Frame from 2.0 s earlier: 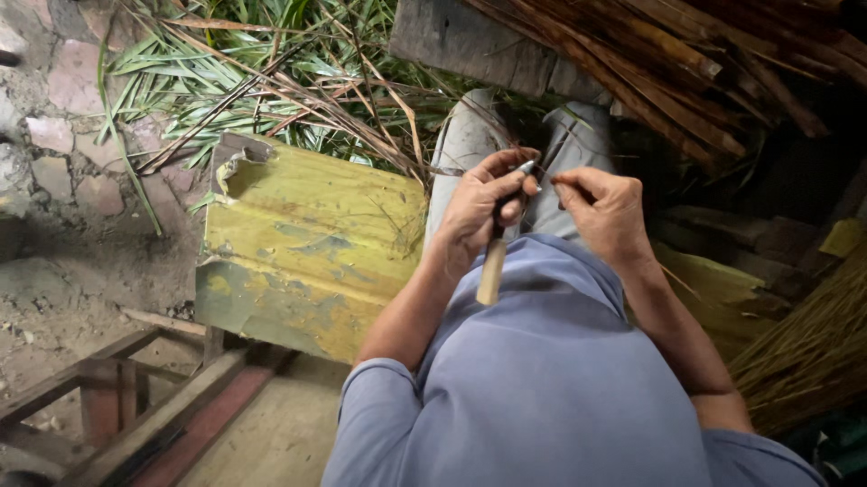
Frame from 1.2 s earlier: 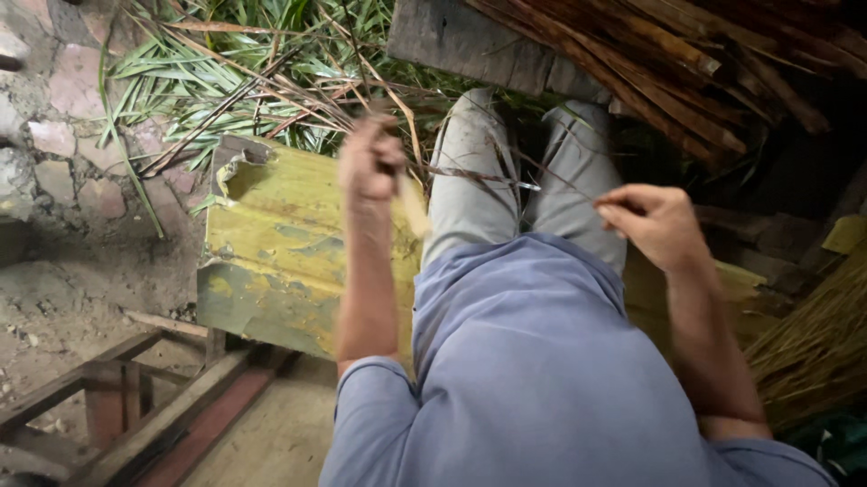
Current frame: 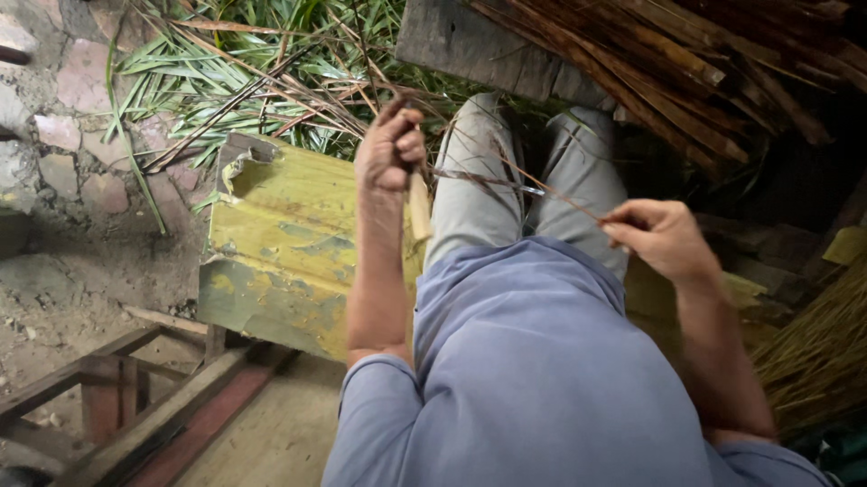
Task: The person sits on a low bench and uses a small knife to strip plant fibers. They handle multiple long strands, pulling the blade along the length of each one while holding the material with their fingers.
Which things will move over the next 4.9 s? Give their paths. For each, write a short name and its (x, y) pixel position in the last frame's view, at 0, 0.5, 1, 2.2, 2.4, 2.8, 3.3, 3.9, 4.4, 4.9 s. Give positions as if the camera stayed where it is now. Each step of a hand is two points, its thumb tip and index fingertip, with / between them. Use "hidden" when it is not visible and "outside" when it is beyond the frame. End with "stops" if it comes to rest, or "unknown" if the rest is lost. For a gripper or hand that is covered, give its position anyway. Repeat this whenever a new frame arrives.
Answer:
small knife with wooden handle: (415, 176) (482, 219) (487, 216) (477, 213) (450, 195) (383, 168) (492, 235) (430, 206) (290, 253) (491, 228)
thin brown palm leaf rib: (499, 157) (492, 83) (479, 108) (481, 134) (482, 146) (509, 184) (487, 128) (515, 140) (537, 109) (497, 111)
left hand: (401, 113)/(406, 95) (507, 160)/(505, 137) (505, 157)/(506, 134) (485, 153)/(484, 133) (446, 134)/(442, 116) (356, 113)/(357, 96) (514, 176)/(510, 159) (453, 158)/(441, 130) (327, 201)/(331, 193) (518, 170)/(525, 150)
right hand: (603, 228)/(601, 224) (577, 182)/(577, 176) (563, 192)/(563, 187) (564, 219)/(564, 214) (585, 233)/(583, 229) (628, 251)/(625, 253) (557, 195)/(555, 190) (594, 200)/(589, 196) (614, 186)/(609, 182) (570, 193)/(566, 190)

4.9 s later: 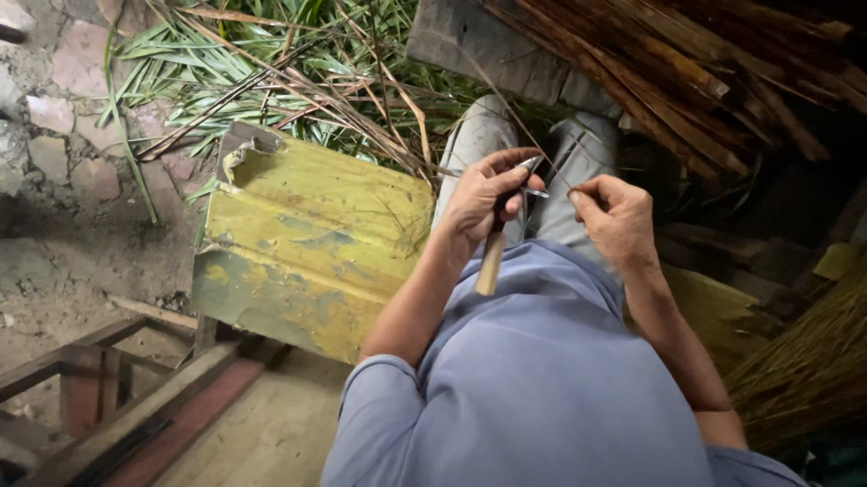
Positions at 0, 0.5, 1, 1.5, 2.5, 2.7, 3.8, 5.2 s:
small knife with wooden handle: (497, 227) (493, 217) (447, 178) (510, 236) (447, 188) (496, 231) (433, 181) (447, 197)
thin brown palm leaf rib: (508, 111) (503, 126) (507, 162) (515, 127) (525, 155) (514, 140) (539, 167) (526, 156)
left hand: (527, 170)/(534, 151) (515, 156)/(517, 140) (443, 117)/(440, 101) (538, 179)/(541, 164) (455, 113)/(457, 111) (528, 166)/(528, 155) (445, 119)/(446, 113) (462, 132)/(461, 130)
right hand: (576, 196)/(572, 193) (575, 205)/(573, 199) (600, 237)/(596, 234) (589, 207)/(579, 206) (616, 246)/(610, 245) (587, 217)/(582, 212) (625, 248)/(619, 244) (614, 234)/(610, 240)

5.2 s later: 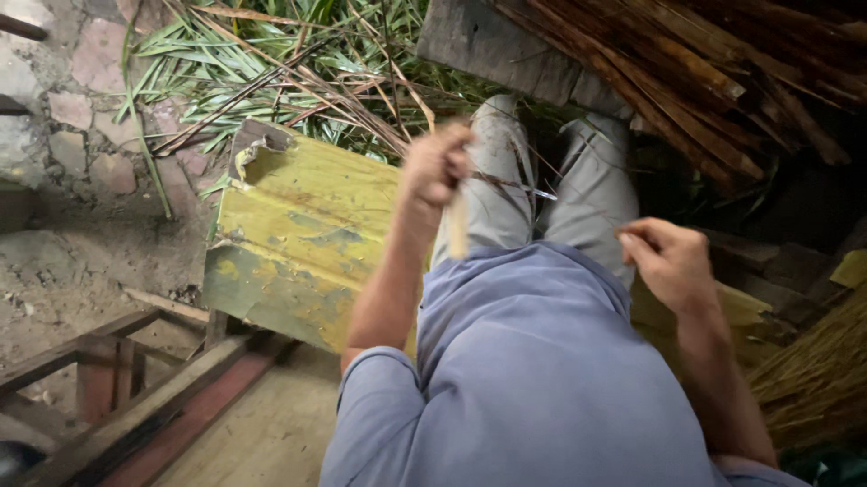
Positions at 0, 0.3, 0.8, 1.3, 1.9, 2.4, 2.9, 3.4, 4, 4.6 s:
small knife with wooden handle: (455, 196) (508, 231) (474, 201) (409, 164) (450, 201) (506, 225) (495, 214) (486, 208) (506, 231) (440, 182)
thin brown palm leaf rib: (535, 156) (517, 146) (521, 164) (521, 193) (543, 152) (528, 156) (525, 153) (524, 159) (525, 154) (532, 174)
left hand: (471, 131)/(470, 130) (537, 174)/(539, 159) (482, 140)/(479, 128) (394, 110)/(396, 98) (460, 146)/(461, 139) (528, 164)/(531, 151) (511, 151)/(512, 137) (500, 145)/(498, 133) (534, 170)/(536, 154) (440, 118)/(442, 104)
right hand: (623, 236)/(619, 242) (592, 215)/(586, 213) (610, 238)/(602, 231) (644, 277)/(639, 270) (623, 228)/(619, 231) (600, 220)/(593, 217) (600, 222)/(594, 219) (604, 236)/(600, 227) (596, 221)/(591, 217) (636, 255)/(632, 253)

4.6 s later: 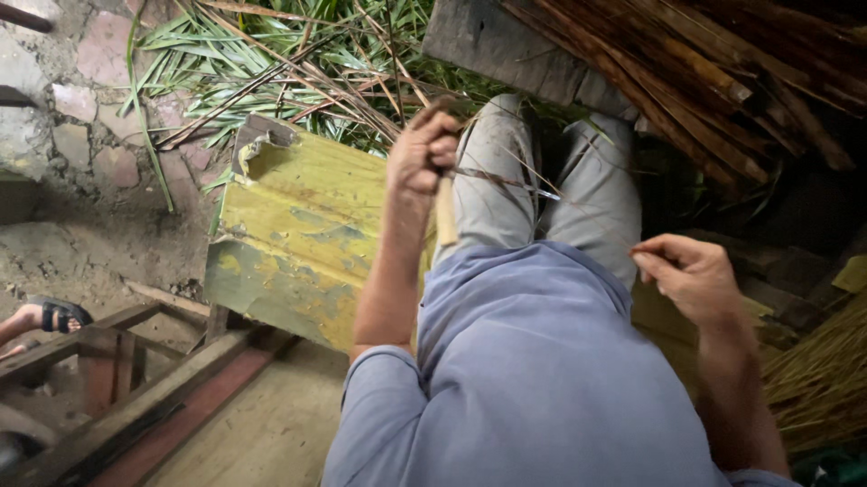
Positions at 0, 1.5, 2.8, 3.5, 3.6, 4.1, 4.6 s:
small knife with wooden handle: (443, 180) (220, 290) (461, 206) (482, 202) (483, 202) (499, 210) (518, 221)
long brown palm leaf with central rib: hidden hidden (539, 19) (600, 36) (610, 39) (609, 47) (541, 92)
left hand: (443, 115)/(446, 101) (146, 241)/(132, 231) (478, 147)/(502, 148) (493, 143)/(512, 144) (494, 143)/(512, 142) (503, 150)/(509, 159) (535, 160)/(539, 153)
right hand: (638, 256)/(634, 254) (787, 5)/outside (616, 88)/(629, 70) (671, 113)/(689, 87) (694, 121)/(711, 94) (677, 150)/(670, 152) (585, 164)/(578, 160)

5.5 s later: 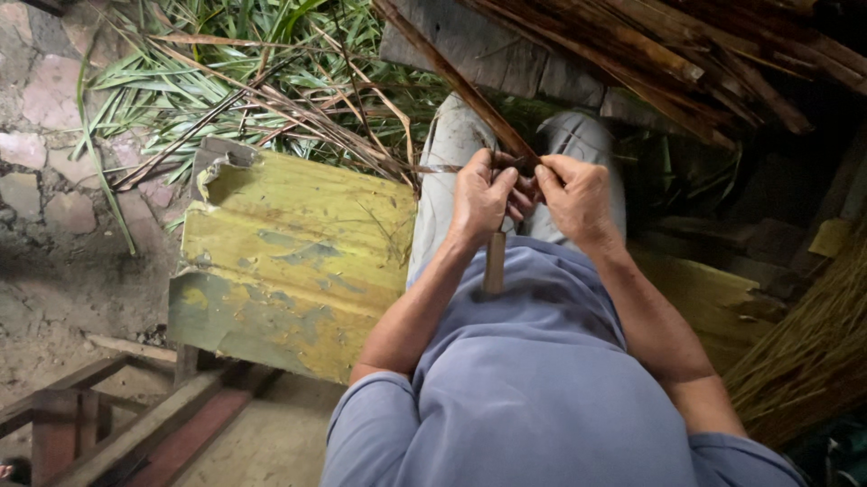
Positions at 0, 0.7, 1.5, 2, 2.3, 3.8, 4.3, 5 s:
small knife with wooden handle: (497, 231) (479, 212) (436, 191) (347, 173) (477, 213) (356, 181) (491, 225) (503, 251)
long brown palm leaf with central rib: (458, 84) (423, 94) (454, 141) (576, 134) (523, 94) hidden (467, 112) (519, 135)
tan palm leaf blade strip: hidden hidden hidden hidden hidden (366, 113) (380, 80) (380, 80)
left hand: (513, 170)/(515, 161) (494, 158)/(488, 147) (442, 137)/(429, 138) (309, 140)/(312, 138) (471, 144)/(473, 152) (309, 131)/(316, 139) (511, 160)/(517, 152) (543, 207)/(554, 185)
right hand: (541, 167)/(535, 165) (541, 185)/(535, 173) (616, 236)/(599, 226) (693, 231)/(693, 219) (604, 192)/(603, 174) (842, 221)/(850, 203) (557, 215)/(551, 203) (576, 212)/(568, 211)

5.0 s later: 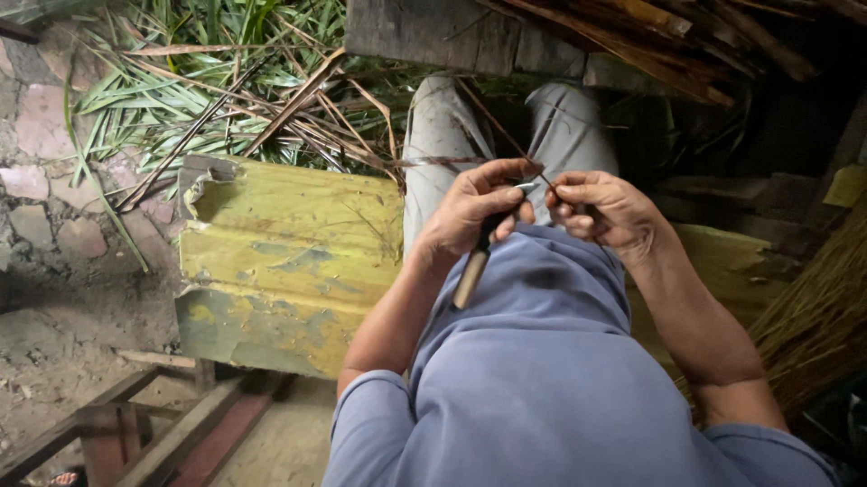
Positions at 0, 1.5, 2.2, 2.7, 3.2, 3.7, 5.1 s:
small knife with wooden handle: (485, 243) (479, 243) (468, 228) (460, 217) (358, 167) (480, 245) (464, 233)
long brown palm leaf with central rib: (490, 119) (489, 121) (483, 130) (486, 136) (458, 176) (442, 100) (463, 132)
left hand: (520, 194)/(532, 168) (515, 186)/(521, 162) (497, 167)/(501, 145) (485, 152)/(487, 130) (327, 92)/(325, 76) (510, 186)/(512, 164) (485, 168)/(484, 147)
right hand: (561, 192)/(553, 192) (552, 193)/(545, 193) (551, 206)/(540, 210) (552, 206)/(539, 213) (583, 254)/(576, 261) (532, 189)/(527, 186) (540, 205)/(536, 199)

